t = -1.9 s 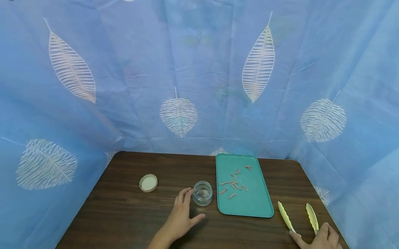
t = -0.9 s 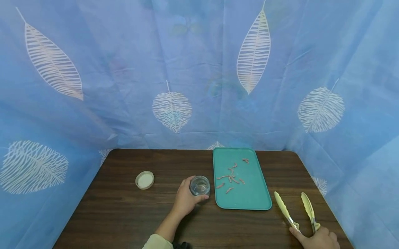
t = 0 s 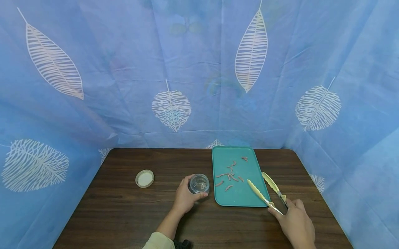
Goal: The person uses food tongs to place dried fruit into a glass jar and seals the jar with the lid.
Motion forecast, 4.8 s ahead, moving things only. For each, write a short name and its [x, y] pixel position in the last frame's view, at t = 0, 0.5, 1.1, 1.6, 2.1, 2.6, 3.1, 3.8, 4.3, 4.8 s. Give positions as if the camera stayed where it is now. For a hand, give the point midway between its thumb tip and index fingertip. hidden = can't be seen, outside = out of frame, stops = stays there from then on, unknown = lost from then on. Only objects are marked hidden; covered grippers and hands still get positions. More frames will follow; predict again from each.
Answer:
yellow-tipped metal tongs: [272, 196] [263, 196] [261, 195] [261, 195] [258, 194] [257, 193] [257, 193] [237, 191] [224, 193] [228, 192]
pink dried fruit strip: [241, 179] [241, 179] [241, 179] [241, 179] [241, 179] [239, 178] [239, 177] [215, 175] [202, 179] hidden
right hand: [283, 205] [272, 203] [270, 202] [269, 201] [268, 200] [266, 199] [266, 199] [246, 197] [233, 199] [236, 199]

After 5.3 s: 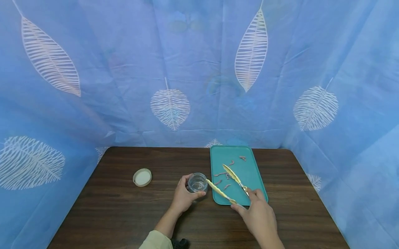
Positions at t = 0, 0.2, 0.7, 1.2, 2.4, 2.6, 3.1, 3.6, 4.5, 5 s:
yellow-tipped metal tongs: [234, 190] [239, 191] [242, 197] [242, 199] [242, 199] [242, 199] [239, 194] [224, 193] [220, 193] [220, 194]
pink dried fruit strip: [227, 187] [227, 187] [227, 187] [227, 187] [227, 186] [227, 185] [222, 179] [206, 177] [201, 182] hidden
right hand: [244, 198] [249, 200] [252, 205] [253, 208] [252, 206] [252, 206] [248, 201] [234, 199] [229, 200] [228, 201]

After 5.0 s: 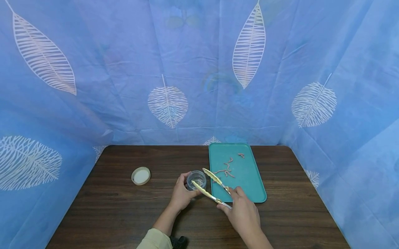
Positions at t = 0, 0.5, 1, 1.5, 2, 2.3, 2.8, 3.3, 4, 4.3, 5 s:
yellow-tipped metal tongs: [218, 192] [228, 190] [235, 190] [234, 192] [234, 192] [234, 192] [235, 193] [236, 192] [236, 191] [235, 190] [233, 188]
pink dried fruit strip: [217, 180] [217, 180] [217, 180] [217, 180] [217, 180] [217, 180] [216, 181] [216, 181] [216, 179] [216, 179] [210, 174]
right hand: [227, 198] [236, 197] [243, 197] [243, 198] [243, 198] [243, 199] [243, 199] [243, 198] [243, 198] [243, 197] [241, 193]

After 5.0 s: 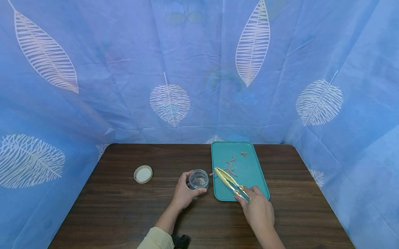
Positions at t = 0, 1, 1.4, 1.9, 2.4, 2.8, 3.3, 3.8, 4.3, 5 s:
yellow-tipped metal tongs: [236, 187] [223, 192] [225, 190] [233, 187] [241, 185] [247, 188] stops
pink dried fruit strip: [213, 173] [201, 180] [200, 183] hidden hidden hidden hidden hidden hidden hidden
right hand: [243, 193] [231, 198] [232, 198] [241, 194] [249, 192] [255, 195] [257, 197] stops

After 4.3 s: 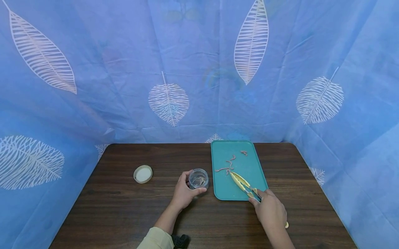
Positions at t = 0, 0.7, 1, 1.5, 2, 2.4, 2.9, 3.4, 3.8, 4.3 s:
yellow-tipped metal tongs: [249, 189] [249, 188] [246, 187] [240, 187] [227, 188] [224, 191] [227, 189] [235, 186] [243, 182] [249, 183]
bent pink dried fruit strip: [229, 171] [228, 170] [224, 169] [216, 167] [203, 170] [198, 173] [200, 180] stops
right hand: [258, 195] [258, 194] [256, 193] [249, 193] [236, 195] [232, 197] [236, 195] [244, 192] [253, 189] [259, 189]

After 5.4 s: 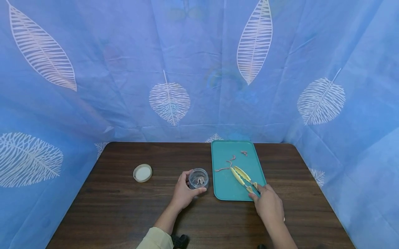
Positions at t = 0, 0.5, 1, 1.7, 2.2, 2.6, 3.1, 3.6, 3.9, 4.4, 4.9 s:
yellow-tipped metal tongs: [250, 185] [250, 185] [251, 185] [250, 185] [242, 185] [235, 186] [229, 190] [227, 193] [227, 193] [228, 190] [235, 187]
bent pink dried fruit strip: [230, 163] [230, 163] [231, 162] [230, 162] [221, 160] [211, 162] [204, 166] [201, 170] [200, 172] [201, 179] hidden
right hand: [258, 190] [258, 191] [259, 191] [258, 192] [251, 191] [244, 193] [237, 197] [235, 199] [235, 200] [237, 196] [244, 193]

